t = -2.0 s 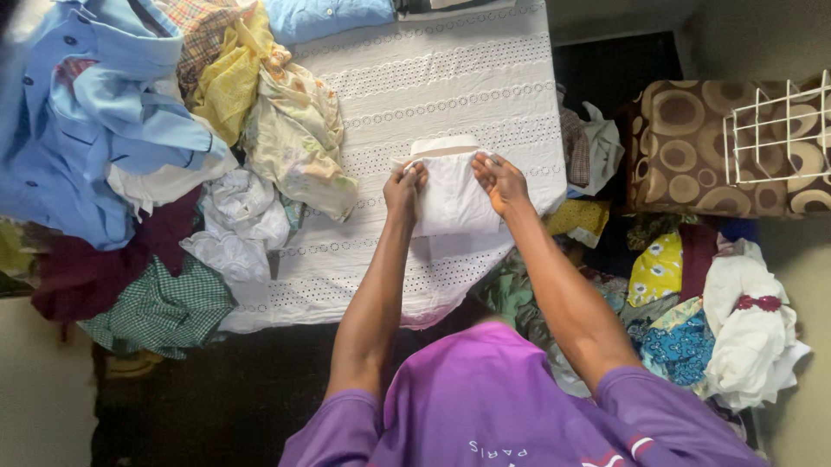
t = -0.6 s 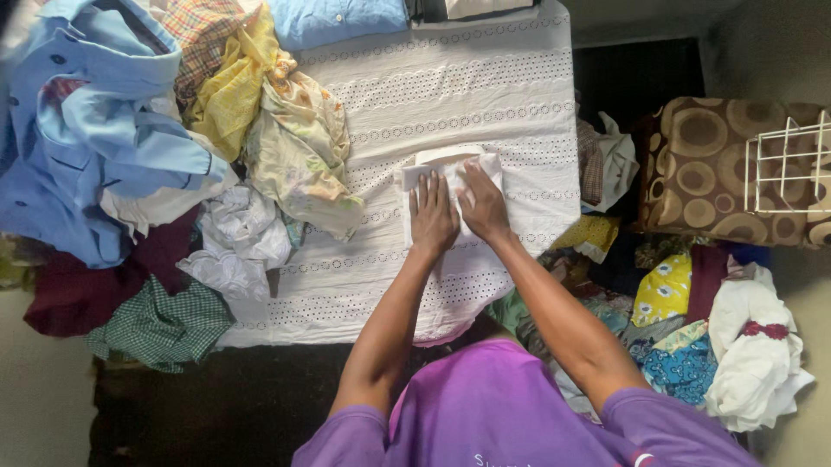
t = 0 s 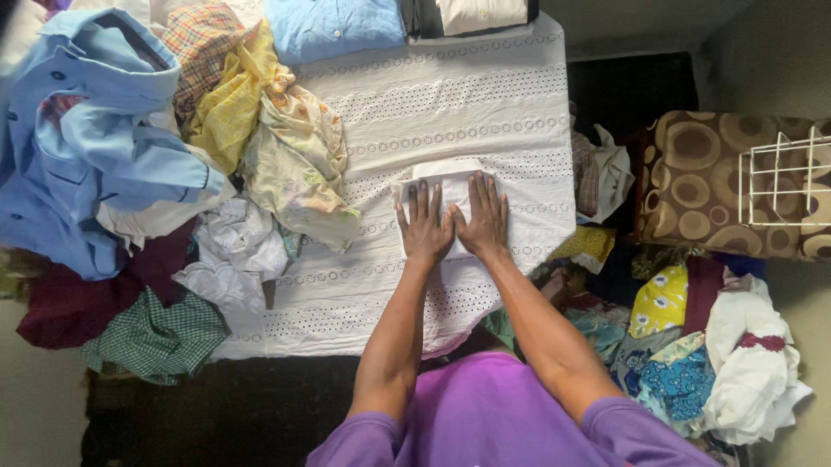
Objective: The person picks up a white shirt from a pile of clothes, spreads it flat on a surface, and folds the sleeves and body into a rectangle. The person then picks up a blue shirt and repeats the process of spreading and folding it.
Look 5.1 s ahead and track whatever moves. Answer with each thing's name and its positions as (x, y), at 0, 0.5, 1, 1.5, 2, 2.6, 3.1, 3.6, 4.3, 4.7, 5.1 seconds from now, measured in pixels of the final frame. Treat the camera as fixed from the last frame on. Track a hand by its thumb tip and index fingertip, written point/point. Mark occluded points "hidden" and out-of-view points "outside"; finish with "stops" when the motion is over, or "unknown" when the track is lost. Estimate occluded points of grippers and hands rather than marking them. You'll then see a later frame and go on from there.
small white collared shirt: (449, 208) (440, 209) (445, 222) (430, 237) (441, 237) (441, 236) (398, 162) outside outside stops
left hand: (449, 213)/(436, 184) (404, 231)/(389, 220) (427, 238)/(420, 232) (488, 251)/(478, 225) (407, 246)/(399, 237) (399, 245)/(404, 253) (369, 186)/(371, 174) (290, 25)/(292, 16) (308, 26)/(294, 10) (327, 95)/(315, 84) (352, 200)/(346, 192)
right hand: (453, 210)/(473, 177) (467, 217)/(485, 190) (448, 239)/(466, 213) (494, 217)/(466, 235) (483, 240)/(471, 236) (463, 251)/(465, 240) (440, 185)/(442, 170) (364, 23)/(375, 21) (367, 23)/outside (363, 82)/(370, 63) (362, 185)/(360, 173)

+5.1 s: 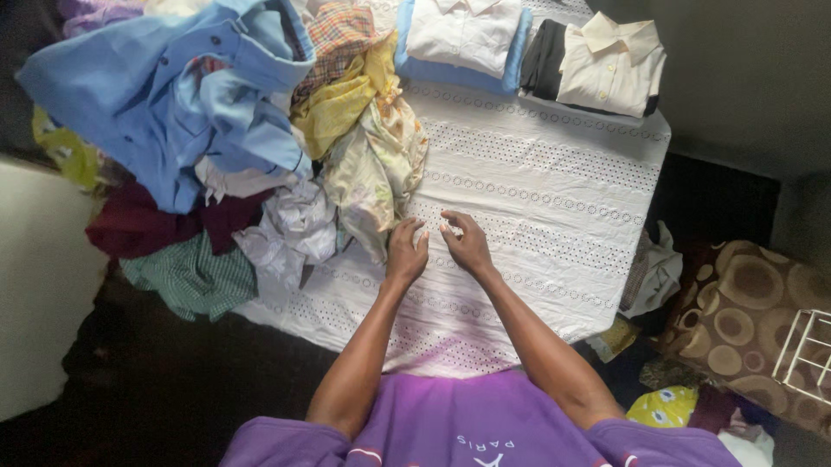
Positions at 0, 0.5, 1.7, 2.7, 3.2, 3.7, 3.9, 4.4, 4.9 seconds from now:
light blue short-sleeved shirt with dark piping: (182, 93) (182, 93) (229, 87) (347, 304) (386, 318) (394, 336) (399, 359) (401, 373) (429, 366)
left hand: (426, 234)/(422, 223) (396, 279)/(390, 271) (270, 212)/(255, 196) (306, 397)/(295, 382) (319, 378)/(328, 367) (314, 379)/(312, 365) (319, 395)/(323, 393) (375, 431)/(367, 419) (354, 386)/(355, 369)
right hand: (441, 225)/(442, 212) (418, 281)/(414, 270) (277, 102)/(282, 79) (376, 368)/(369, 313) (369, 381)/(359, 350) (361, 402)/(350, 380) (382, 400)/(370, 384) (414, 408)/(415, 400) (440, 441)/(443, 432)

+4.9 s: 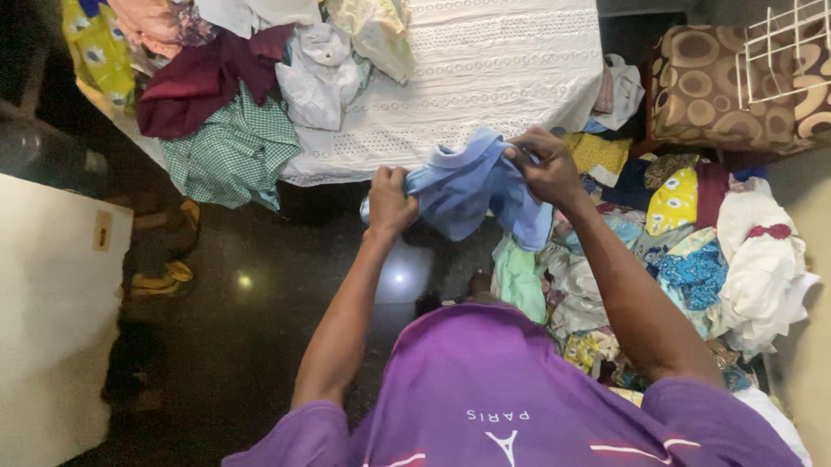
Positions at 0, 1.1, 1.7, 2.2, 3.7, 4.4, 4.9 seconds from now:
light blue short-sleeved shirt with dark piping: (470, 188) (526, 208) (536, 182) (520, 95) (484, 41) (483, 26) (483, 33)
left hand: (410, 194)/(407, 176) (469, 190)/(461, 190) (456, 158)/(451, 154) (418, 46)/(418, 46) outside outside outside
right hand: (510, 151)/(510, 147) (567, 173)/(567, 170) (610, 155)/(613, 150) (612, 36)/(617, 38) outside outside outside

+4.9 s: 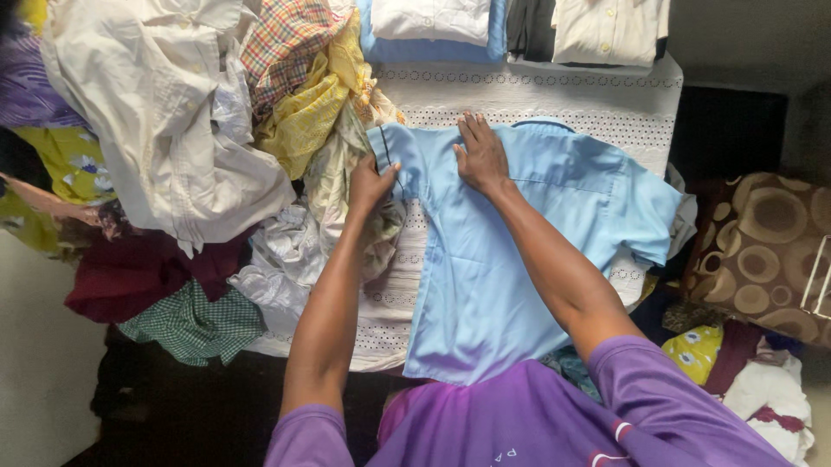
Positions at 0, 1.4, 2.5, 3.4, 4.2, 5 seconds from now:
left hand: (400, 164)/(386, 156) (445, 244)/(434, 240) (418, 280)/(413, 278) (440, 353)/(423, 345) (434, 351)/(414, 334) (507, 300)/(490, 275)
right hand: (456, 149)/(461, 120) (478, 289)/(481, 275) (503, 343)/(503, 329) (613, 320)/(617, 316) (580, 358)/(574, 347) (581, 299)/(597, 273)

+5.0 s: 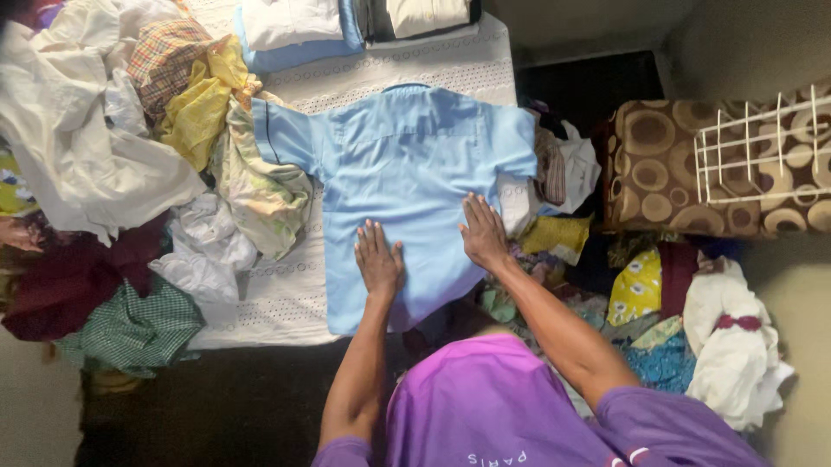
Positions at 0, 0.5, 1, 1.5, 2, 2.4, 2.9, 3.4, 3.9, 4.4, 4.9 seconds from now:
light blue short-sleeved shirt with dark piping: (409, 201) (409, 201) (409, 201) (413, 203) (403, 208) (411, 219) (414, 207) (420, 209) (424, 203) (423, 204) (415, 195)
left hand: (398, 244)/(376, 224) (411, 168)/(406, 142) (402, 138)/(397, 115) (407, 143)/(400, 119) (480, 173)/(477, 158) (514, 196)/(516, 172) (511, 192)/(512, 179) (549, 170)/(538, 158) (540, 153)/(517, 128) (519, 121)/(508, 131) (501, 89)/(498, 108)
right hand: (461, 227)/(466, 199) (424, 174)/(422, 150) (448, 140)/(442, 116) (511, 124)/(533, 90) (535, 144)/(536, 141) (562, 152)/(538, 158) (551, 160)/(542, 137) (551, 145)/(556, 139) (526, 135)/(524, 123) (524, 193)/(530, 188) (497, 195)/(511, 193)

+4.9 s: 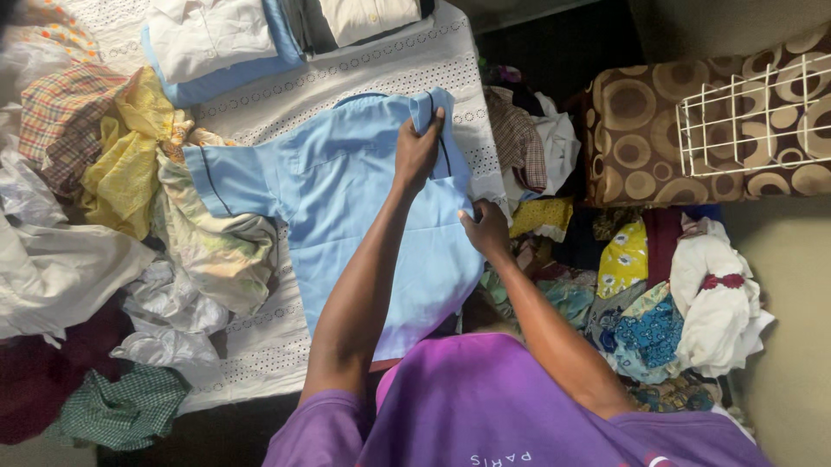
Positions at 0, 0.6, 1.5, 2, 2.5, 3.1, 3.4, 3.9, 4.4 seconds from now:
light blue short-sleeved shirt with dark piping: (374, 223) (347, 233) (341, 242) (348, 230) (349, 231) (343, 243) (348, 239) (352, 226) (365, 233)
left hand: (441, 113)/(441, 131) (327, 140)/(334, 147) (353, 188)/(361, 162) (400, 154)/(404, 128) (397, 246)/(405, 234) (377, 264)/(389, 246) (397, 276)/(377, 262) (409, 299)/(401, 294) (426, 300)/(427, 281)
right hand: (458, 213)/(474, 209) (395, 225)/(405, 218) (374, 238)/(373, 224) (374, 261)/(377, 245) (387, 271)/(393, 259) (408, 331)/(412, 308) (422, 323)/(430, 317) (442, 303)/(443, 310) (452, 315)/(452, 328)

